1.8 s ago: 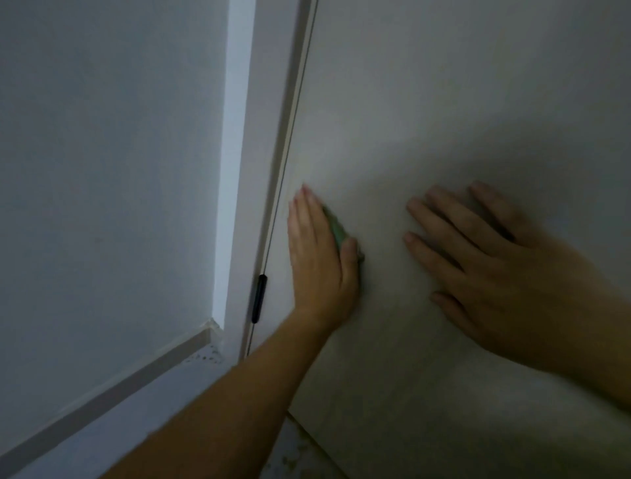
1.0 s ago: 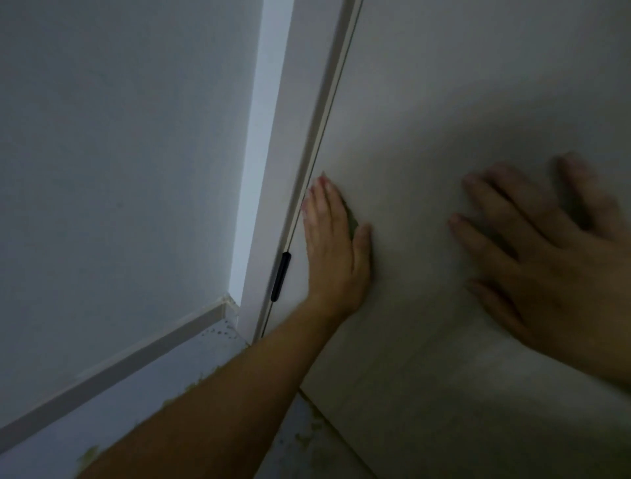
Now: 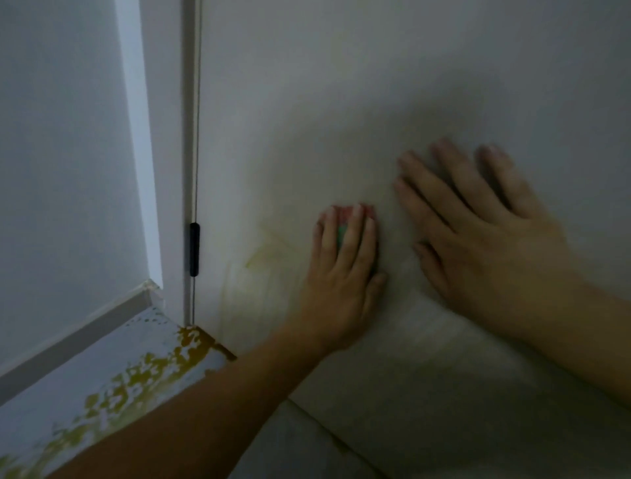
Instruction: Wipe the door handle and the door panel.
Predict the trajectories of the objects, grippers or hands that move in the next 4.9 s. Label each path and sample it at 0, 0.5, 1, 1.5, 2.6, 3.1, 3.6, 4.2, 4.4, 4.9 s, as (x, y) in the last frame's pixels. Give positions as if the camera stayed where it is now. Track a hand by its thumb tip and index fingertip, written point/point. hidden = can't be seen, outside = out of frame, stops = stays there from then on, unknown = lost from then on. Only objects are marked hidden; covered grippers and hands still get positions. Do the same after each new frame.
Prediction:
green and pink cleaning cloth: (345, 231) (356, 182) (355, 118) (240, 222) (231, 315) (217, 335) (234, 337) (302, 303) (256, 261) (317, 189)
left hand: (384, 266)/(373, 213) (380, 216)/(368, 158) (371, 165)/(367, 103) (264, 231)/(224, 205) (247, 306)/(218, 303) (216, 329)/(215, 334) (241, 331)/(236, 330) (338, 321)/(302, 286) (284, 273)/(251, 247) (356, 222)/(328, 170)
right hand: (423, 232)/(412, 166) (447, 242)/(437, 177) (439, 244)/(437, 174) (331, 264)/(319, 215) (271, 291)/(266, 252) (269, 290)/(261, 255) (270, 294)/(268, 261) (347, 309)/(334, 266) (362, 303)/(351, 261) (439, 292)/(432, 237)

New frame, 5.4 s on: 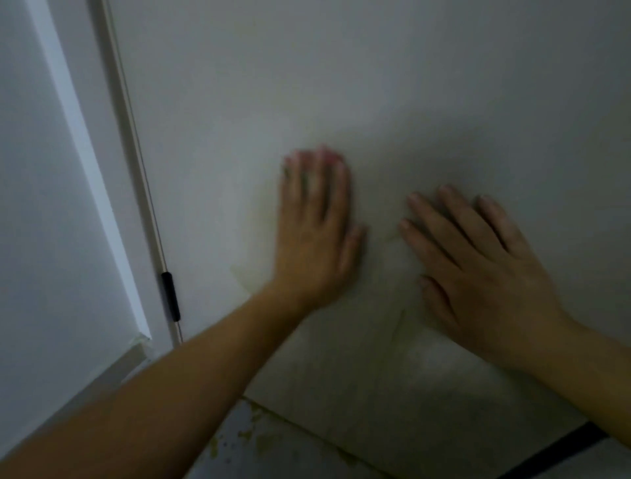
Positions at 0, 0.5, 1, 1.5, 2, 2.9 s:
green and pink cleaning cloth: (314, 181) (407, 191) (332, 237) (252, 264) (253, 300) (377, 271)
left hand: (360, 216)/(334, 161) (438, 240)/(437, 178) (359, 271)/(350, 219) (284, 284)/(258, 247) (290, 307)/(250, 281) (400, 305)/(395, 256)
right hand: (426, 266)/(415, 211) (473, 267)/(463, 210) (388, 274)/(377, 224) (366, 287)/(352, 240) (350, 310)/(335, 270) (475, 319)/(463, 268)

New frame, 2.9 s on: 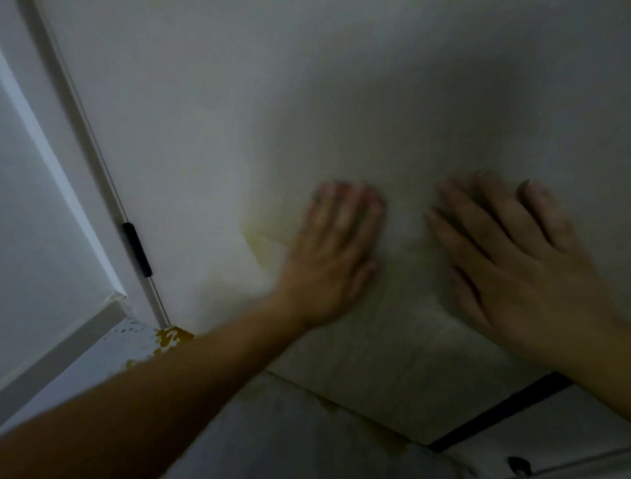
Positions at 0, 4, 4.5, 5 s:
green and pink cleaning cloth: (347, 209) (267, 299) (340, 255) (513, 215)
left hand: (373, 247)/(367, 190) (271, 274)/(265, 280) (392, 270)/(341, 234) (534, 284)/(562, 210)
right hand: (453, 257)/(442, 198) (414, 329)/(391, 291) (499, 315)/(489, 264) (563, 315)/(581, 244)

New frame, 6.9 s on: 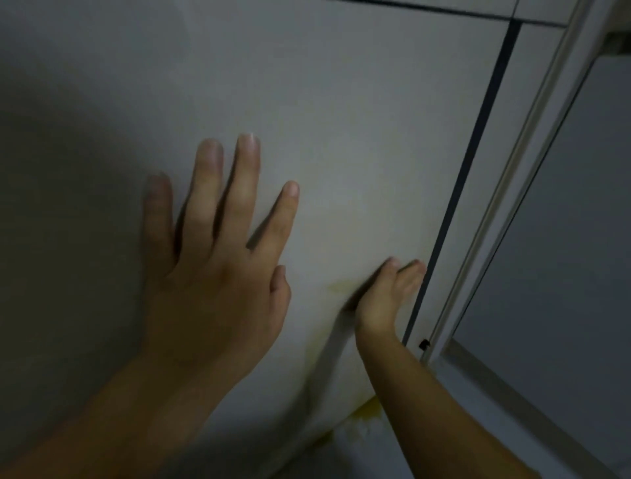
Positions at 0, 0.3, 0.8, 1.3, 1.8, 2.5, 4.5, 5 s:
green and pink cleaning cloth: (406, 277) (405, 284) (405, 312) (405, 335) (441, 291) (463, 240) hidden (406, 341)
left hand: (270, 268)/(281, 182) (322, 277)/(333, 205) (340, 296)/(356, 242) (369, 298)/(376, 248) (407, 264)/(410, 220) (412, 269)/(415, 225) unknown
right hand: (397, 260)/(421, 261) (395, 275)/(420, 266) (393, 331)/(400, 338) (403, 321)/(412, 329) (438, 282)/(446, 286) (456, 238)/(471, 232) unknown

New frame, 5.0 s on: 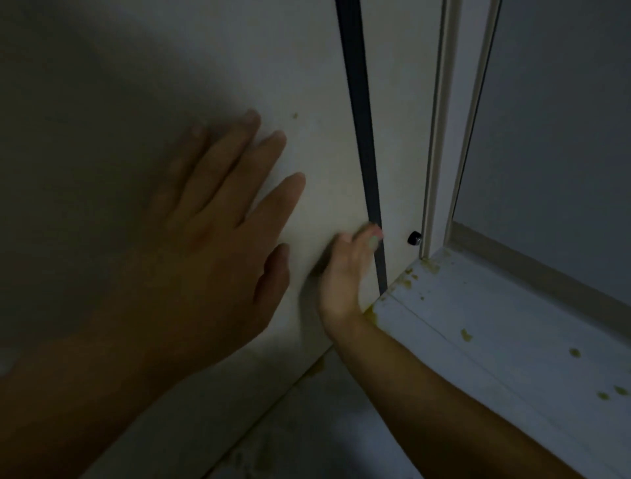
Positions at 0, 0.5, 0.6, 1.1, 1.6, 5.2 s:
green and pink cleaning cloth: (371, 241) (335, 171) (302, 115) (295, 167) outside (248, 339)
right hand: (346, 233)/(370, 225) (311, 167)/(352, 153) (256, 128)/(313, 91) (248, 191)/(297, 137) outside (209, 344)/(259, 315)

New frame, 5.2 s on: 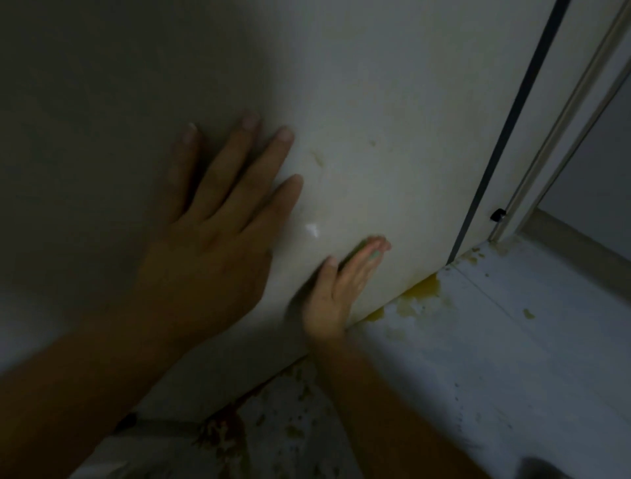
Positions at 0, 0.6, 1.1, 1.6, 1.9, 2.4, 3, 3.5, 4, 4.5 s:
green and pink cleaning cloth: (370, 254) (355, 307) (418, 276) (411, 282) (399, 249) (324, 175) (236, 69) (291, 126) (373, 173) (386, 255)
left hand: (256, 218)/(281, 173) (286, 263)/(318, 217) (325, 259)/(345, 213) (325, 260)/(344, 211) (315, 262)/(339, 210) (219, 237)/(230, 160) (174, 234)/(123, 122) (192, 248)/(157, 151) (246, 254)/(247, 171) (263, 272)/(279, 214)
right hand: (339, 249)/(379, 237) (353, 290)/(354, 298) (425, 261)/(410, 263) (422, 265)/(410, 270) (382, 240)/(413, 233) (283, 209)/(317, 142) (226, 143)/(187, 22) (266, 181)/(269, 94) (331, 199)/(370, 151) (373, 249)/(396, 250)

